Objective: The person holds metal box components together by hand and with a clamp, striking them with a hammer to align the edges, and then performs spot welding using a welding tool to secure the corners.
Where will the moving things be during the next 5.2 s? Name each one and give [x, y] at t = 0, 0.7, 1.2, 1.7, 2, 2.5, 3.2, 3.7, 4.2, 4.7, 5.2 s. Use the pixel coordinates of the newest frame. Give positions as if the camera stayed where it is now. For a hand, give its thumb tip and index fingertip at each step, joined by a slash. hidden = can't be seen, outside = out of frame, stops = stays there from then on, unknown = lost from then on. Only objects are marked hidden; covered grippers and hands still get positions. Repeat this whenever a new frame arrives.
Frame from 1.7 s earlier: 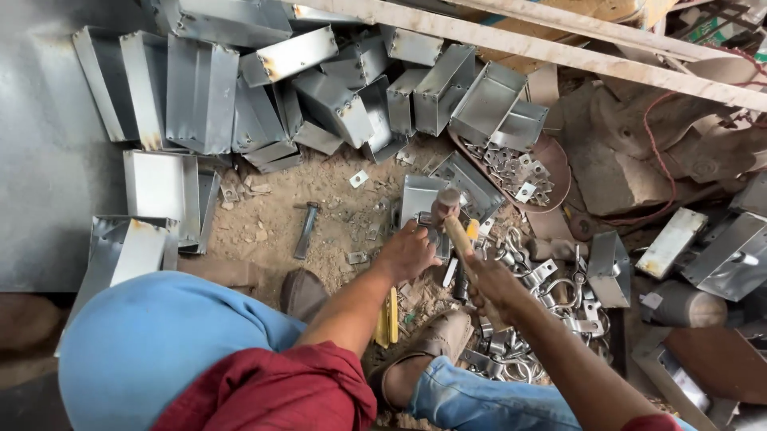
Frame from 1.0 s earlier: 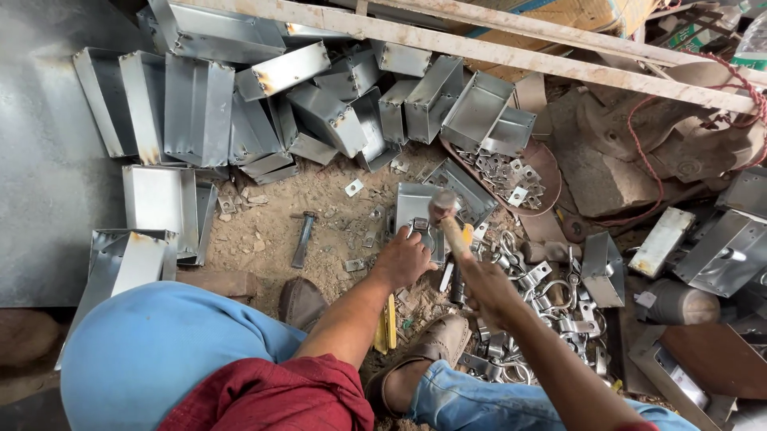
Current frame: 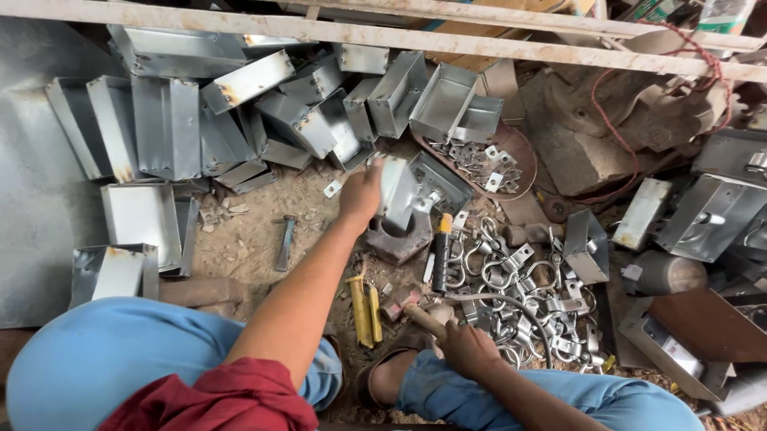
sheet metal box with latch tab: [397, 192] [381, 201] [381, 214] [382, 210] stops
yellow and black welding electrode holder: [441, 251] [440, 253] [483, 227] [494, 238] [467, 244] [438, 237] [430, 239] [437, 234] [431, 235] stops
left hand: [377, 160]/[380, 194] [357, 175]/[363, 195] [348, 180]/[363, 200] [353, 182]/[366, 204] [354, 183]/[369, 207] [354, 178]/[366, 203] stops
right hand: [439, 338]/[453, 336] [439, 259]/[438, 273] [494, 245]/[482, 245] [508, 257]/[503, 249] [461, 268]/[468, 258] [423, 271]/[460, 238] [415, 273]/[447, 240] [418, 268]/[447, 236] [416, 270]/[450, 237] stops

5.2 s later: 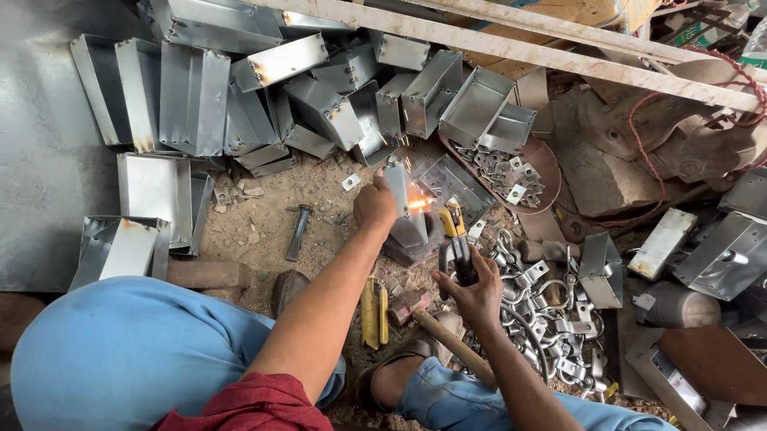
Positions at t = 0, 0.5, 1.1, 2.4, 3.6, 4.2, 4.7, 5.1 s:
sheet metal box with latch tab: [405, 205] [404, 207] [404, 208] [396, 205] [394, 223] stops
yellow and black welding electrode holder: [459, 242] [460, 250] [493, 239] [477, 245] [450, 256] [449, 256] [494, 240] [516, 236]
left hand: [378, 171]/[385, 198] [378, 173]/[382, 199] [378, 173]/[380, 198] [357, 178]/[367, 200] [348, 206]/[362, 214] [350, 203]/[362, 211] [350, 207]/[363, 212] [355, 208]/[368, 211]
right hand: [434, 278]/[471, 248] [435, 280]/[471, 253] [465, 266]/[507, 242] [449, 276]/[482, 260] [431, 289]/[463, 261] [431, 286]/[458, 262] [467, 266]/[487, 254] [502, 258]/[516, 262]

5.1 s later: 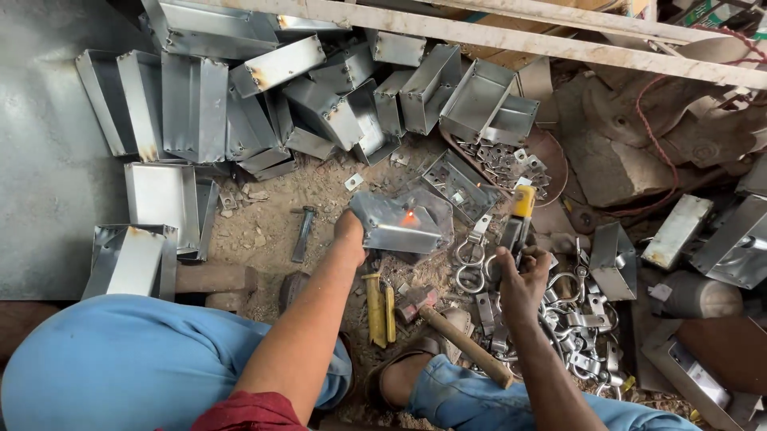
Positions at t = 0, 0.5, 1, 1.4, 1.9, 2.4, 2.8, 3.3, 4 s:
sheet metal box with latch tab: [397, 224] [407, 211] [414, 223] [410, 220] stops
yellow and black welding electrode holder: [515, 230] [551, 250] [500, 242] [481, 241] stops
left hand: [354, 210]/[367, 212] [358, 188]/[379, 203] [384, 213]/[388, 232] [381, 211]/[388, 234] [378, 209]/[385, 235] [377, 208]/[386, 231] stops
right hand: [502, 253]/[517, 256] [548, 262]/[537, 264] [496, 271]/[497, 276] [473, 273]/[476, 275] [470, 267]/[472, 263] [471, 268]/[473, 267] [467, 270]/[471, 264] [464, 271]/[470, 263] [471, 268]/[474, 267]

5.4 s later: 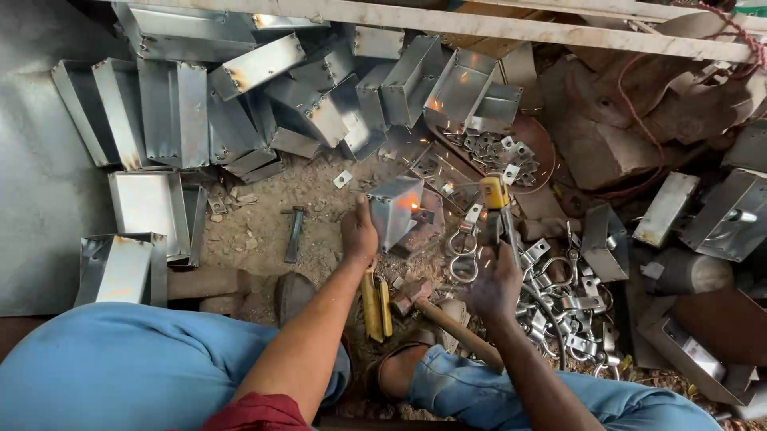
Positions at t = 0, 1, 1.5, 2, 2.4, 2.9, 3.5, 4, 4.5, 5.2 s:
sheet metal box with latch tab: [394, 211] [382, 230] [375, 228] [373, 228] [373, 230] [373, 231] [373, 229] [374, 229] [372, 230] [379, 226]
yellow and black welding electrode holder: [499, 220] [442, 233] [426, 234] [421, 230] [420, 234] [419, 233] [427, 229] [424, 232] [421, 234] [462, 219]
left hand: [362, 198]/[372, 224] [339, 222]/[351, 237] [345, 228]/[354, 239] [341, 234]/[352, 239] [347, 230]/[359, 227] [346, 229]/[356, 229] stops
right hand: [487, 249]/[487, 251] [432, 260]/[431, 258] [415, 265]/[421, 255] [410, 258]/[418, 249] [406, 267]/[413, 247] [406, 263]/[412, 249] [414, 257]/[421, 248] [406, 259]/[411, 246] [407, 273]/[416, 244] [453, 249]/[455, 251]

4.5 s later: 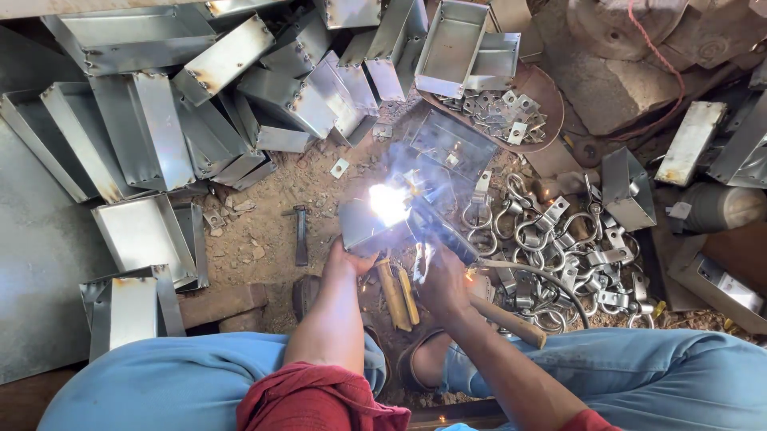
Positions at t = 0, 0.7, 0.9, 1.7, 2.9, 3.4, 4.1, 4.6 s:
sheet metal box with latch tab: [379, 219] [385, 214] [390, 216] [408, 187] [424, 190] [422, 195] stops
yellow and black welding electrode holder: [433, 219] [474, 197] [491, 195] [528, 186] [505, 184] [485, 188] [483, 191] [479, 193]
left hand: [355, 223]/[364, 219] [352, 226]/[361, 224] [346, 214]/[362, 216] [358, 187]/[361, 201] [382, 188]/[381, 191] [499, 228]/[482, 224] [506, 237]/[486, 235] [503, 234]/[487, 237]
right hand: [423, 261]/[429, 230] [469, 230]/[471, 232] [487, 226]/[483, 228] [529, 219]/[520, 225] [504, 218]/[501, 219] [486, 223]/[480, 212] [488, 222]/[476, 213] [480, 226]/[476, 216]

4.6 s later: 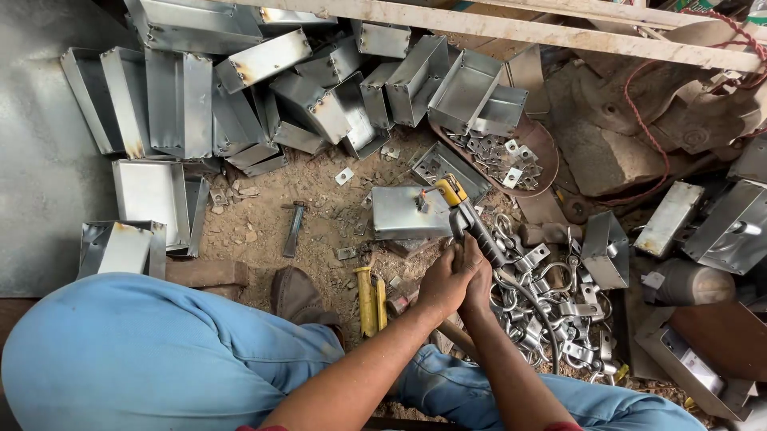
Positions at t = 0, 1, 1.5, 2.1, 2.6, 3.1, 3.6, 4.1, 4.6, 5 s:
yellow and black welding electrode holder: [466, 217] [468, 216] [470, 218] [467, 216] [468, 215] [470, 214] [467, 217] [471, 220] [585, 227] [598, 286]
left hand: [480, 257]/[466, 260] [482, 259]/[467, 258] [478, 258]/[470, 255] [481, 257]/[467, 258] [482, 257]/[468, 259] [480, 257]/[470, 248] [478, 258]/[469, 254] [477, 257]/[472, 250] [508, 269]/[503, 258] [523, 288]/[521, 283]
right hand: [462, 248]/[461, 239] [464, 246]/[460, 239] [471, 244]/[462, 236] [468, 247]/[462, 237] [462, 246]/[465, 233] [474, 241]/[462, 240] [470, 246]/[463, 237] [475, 244]/[465, 243] [578, 249]/[576, 249] [631, 283]/[619, 286]

